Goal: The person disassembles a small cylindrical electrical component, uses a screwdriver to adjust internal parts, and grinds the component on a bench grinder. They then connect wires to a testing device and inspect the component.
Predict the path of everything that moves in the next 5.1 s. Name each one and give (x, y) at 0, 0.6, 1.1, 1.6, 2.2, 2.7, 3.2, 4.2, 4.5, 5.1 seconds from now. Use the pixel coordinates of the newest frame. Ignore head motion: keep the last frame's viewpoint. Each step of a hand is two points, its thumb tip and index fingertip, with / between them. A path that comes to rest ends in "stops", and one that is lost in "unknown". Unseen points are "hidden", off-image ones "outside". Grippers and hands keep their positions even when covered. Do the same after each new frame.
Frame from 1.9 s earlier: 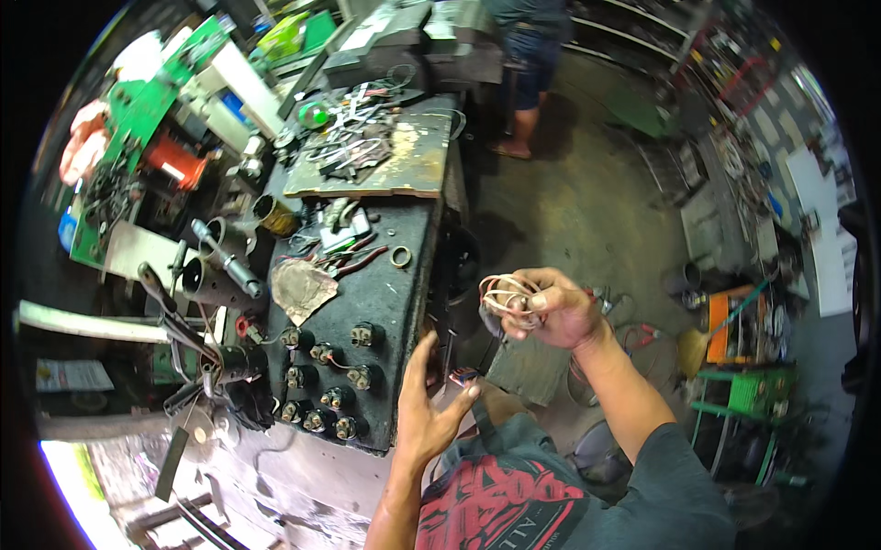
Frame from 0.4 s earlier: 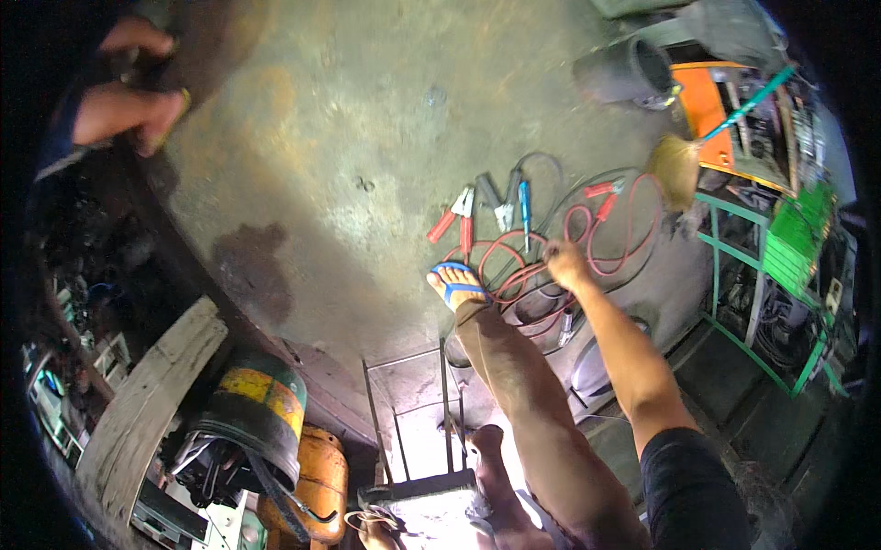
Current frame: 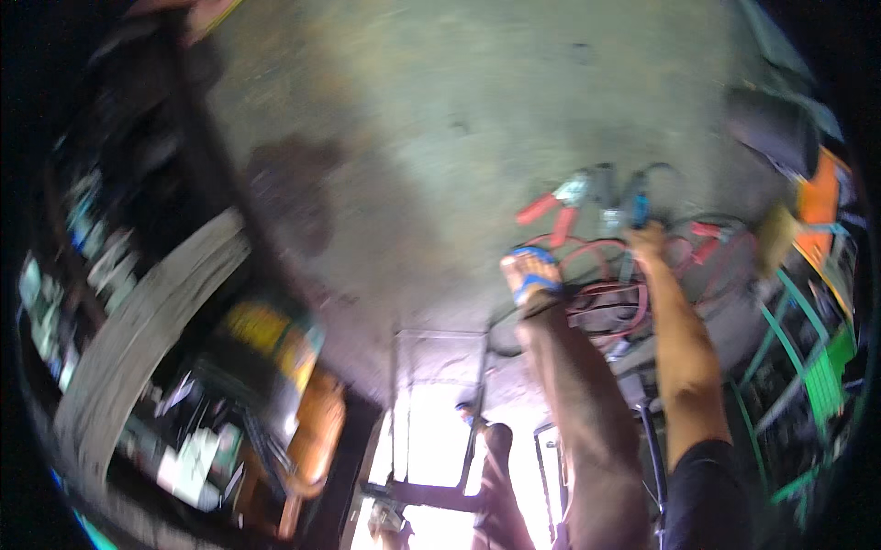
blue-handled test light probe: (640, 210) outside outside (217, 546) stops
gray translucent test light probe: (387, 517) outside outside outside outside outside outside outside stops
coiled tester wire with clip and end cap: (387, 509) outside outside outside outside outside outside outside outside outside
left hand: (382, 501)/(387, 500) outside outside outside outside outside outside outside stops
right hand: (621, 228)/(642, 232) outside outside outside outside outside outside outside outside outside

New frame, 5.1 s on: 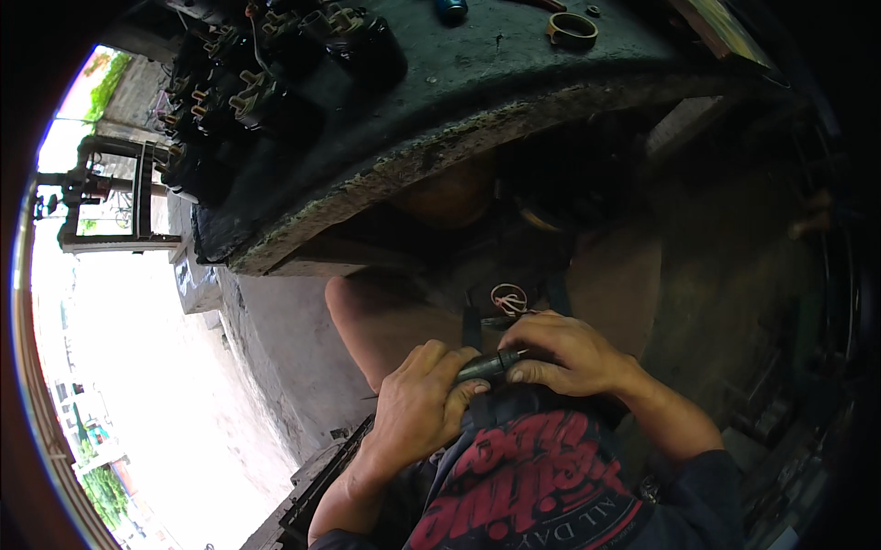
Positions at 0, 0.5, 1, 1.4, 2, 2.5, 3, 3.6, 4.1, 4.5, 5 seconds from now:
gray translucent test light probe: (479, 367) (485, 372) (487, 382) (482, 381) (472, 381) (479, 358) (474, 354) (459, 363) (475, 365) (487, 349) (489, 356)
coiled tester wire with clip and end cap: (509, 300) (516, 296) (513, 301) (511, 304) (543, 310) (524, 321) (524, 317) (518, 311) (536, 308) stops
left hand: (478, 383)/(469, 354) (485, 387)/(476, 356) (487, 397)/(485, 366) (476, 398)/(470, 367) (466, 396)/(470, 361) (462, 381)/(458, 365) (448, 379)/(462, 337) (427, 390)/(439, 344) (433, 399)/(444, 352) (407, 388)/(409, 369) (413, 398)/(409, 374)
right hand: (511, 380)/(507, 348) (517, 384)/(509, 350) (519, 395)/(510, 361) (525, 385)/(519, 352) (522, 373)/(501, 357) (499, 363)/(475, 339) (496, 358)/(478, 332) (502, 349)/(490, 329) (508, 364)/(491, 331) (524, 342)/(506, 318) (528, 347)/(508, 325)

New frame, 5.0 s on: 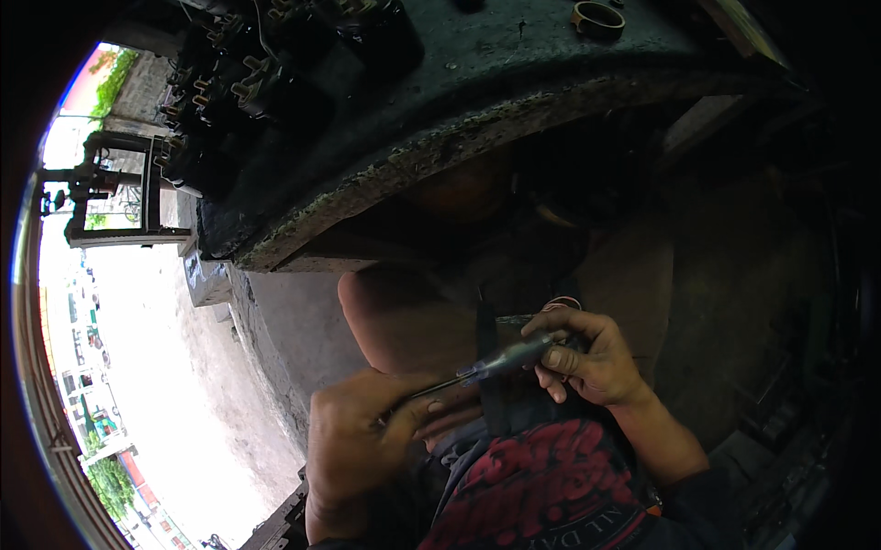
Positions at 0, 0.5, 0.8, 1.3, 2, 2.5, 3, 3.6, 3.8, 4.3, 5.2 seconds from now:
gray translucent test light probe: (507, 359) (481, 374) (477, 374) (486, 377) (447, 365) (445, 367) (454, 369) (465, 364) stops
coiled tester wire with clip and end cap: (562, 305) (552, 322) (551, 322) (550, 321) (535, 323) (547, 314) (556, 317) (565, 312) (568, 310) stops
left hand: (427, 402)/(423, 377) (334, 380)/(357, 371) (333, 382)/(352, 369) (380, 394)/(388, 388) (441, 377)/(407, 337) (412, 368)/(420, 331) (407, 364)/(431, 329) (413, 354)/(440, 323) (416, 352)/(444, 322) (415, 350)/(445, 326) (414, 351)/(446, 334)
right hand: (547, 350)/(527, 327) (534, 379)/(513, 355) (528, 381)/(510, 356) (532, 382)/(515, 350) (500, 375)/(482, 336) (493, 401)/(490, 360) (497, 403)/(502, 380) (506, 402)/(512, 377) (508, 401)/(516, 377) (511, 399)/(519, 373) (504, 402)/(515, 375)

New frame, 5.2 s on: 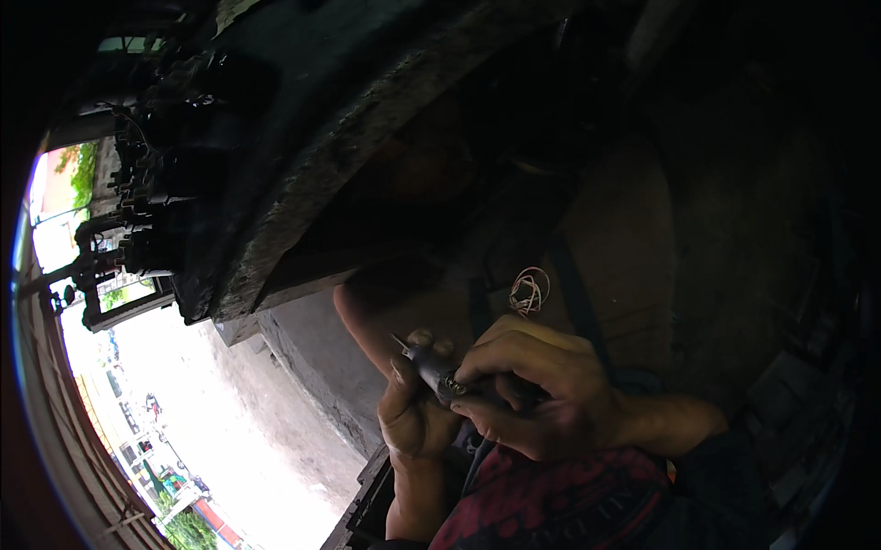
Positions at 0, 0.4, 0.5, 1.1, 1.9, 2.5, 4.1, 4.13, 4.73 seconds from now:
coiled tester wire with clip and end cap: (529, 291) (520, 291) (517, 291) (501, 296) (487, 299) (477, 312) (471, 317) (471, 316) (480, 307)
left hand: (389, 359)/(418, 335) (389, 359)/(419, 332) (388, 359)/(418, 332) (386, 354)/(417, 331) (385, 356)/(411, 335) (378, 358)/(415, 341) (393, 386)/(407, 354) (394, 387)/(406, 354) (405, 398)/(399, 362)
right hand: (465, 407)/(468, 378) (464, 408)/(466, 378) (466, 405)/(464, 378) (519, 429)/(496, 373) (544, 422)/(527, 368) (517, 412)/(496, 354) (484, 398)/(482, 364) (485, 398)/(483, 362) (497, 400)/(492, 355)

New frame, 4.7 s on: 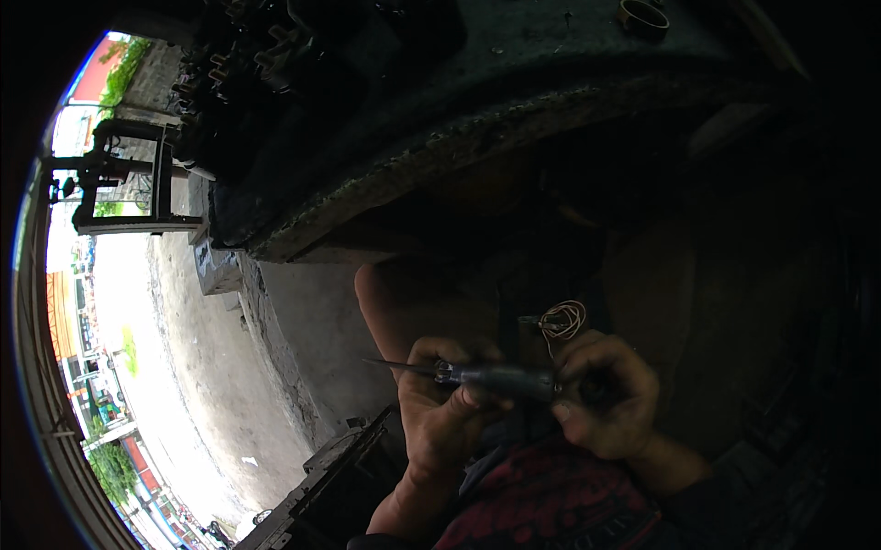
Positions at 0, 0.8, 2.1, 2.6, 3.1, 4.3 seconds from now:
left hand: (475, 391)/(460, 355) (465, 381)/(463, 349) (450, 378)/(466, 340) (461, 365)/(506, 326) (456, 360)/(497, 337) (507, 395)/(484, 352)
right hand: (553, 410)/(565, 365) (546, 409)/(557, 370) (531, 406)/(547, 373) (506, 440)/(523, 376) (507, 425)/(529, 364) (535, 396)/(533, 349)

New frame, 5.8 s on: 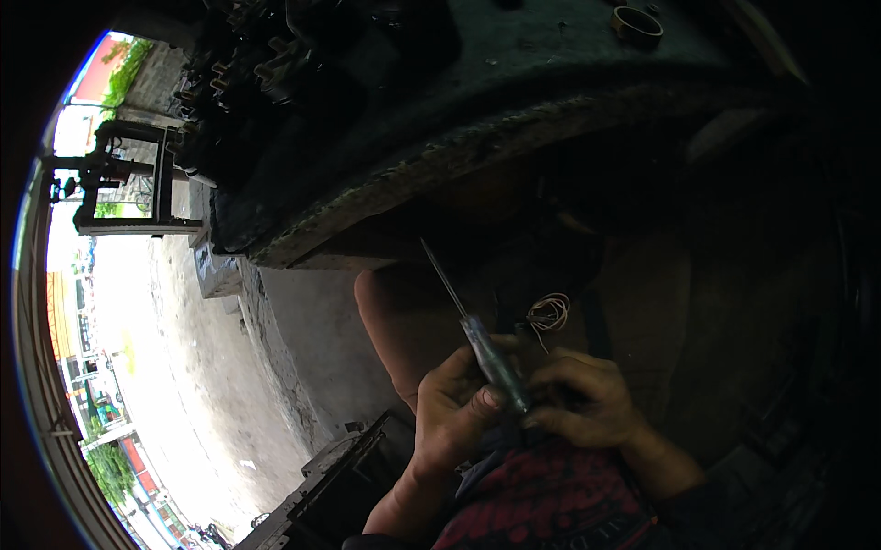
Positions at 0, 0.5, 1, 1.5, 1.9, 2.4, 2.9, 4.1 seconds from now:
gray translucent test light probe: (494, 362) (493, 361) (476, 361) (471, 368) (514, 399) (524, 410) (479, 369) (459, 380)
coiled tester wire with clip and end cap: (548, 312) (548, 315) (553, 318) (564, 314) (566, 307) (554, 306) (577, 318) (561, 325)
left hand: (502, 394)/(505, 337) (490, 384)/(508, 341) (457, 376)/(490, 342) (498, 401)/(497, 376) (571, 434)/(551, 389) (562, 407)/(546, 371) (523, 370)/(515, 347) (506, 385)/(504, 359)
right hand: (525, 420)/(525, 386) (525, 415)/(527, 387) (556, 423)/(551, 384) (565, 407)/(569, 371) (553, 418)/(583, 365) (552, 399)/(558, 346) (551, 384)/(546, 366) (555, 393)/(561, 371)

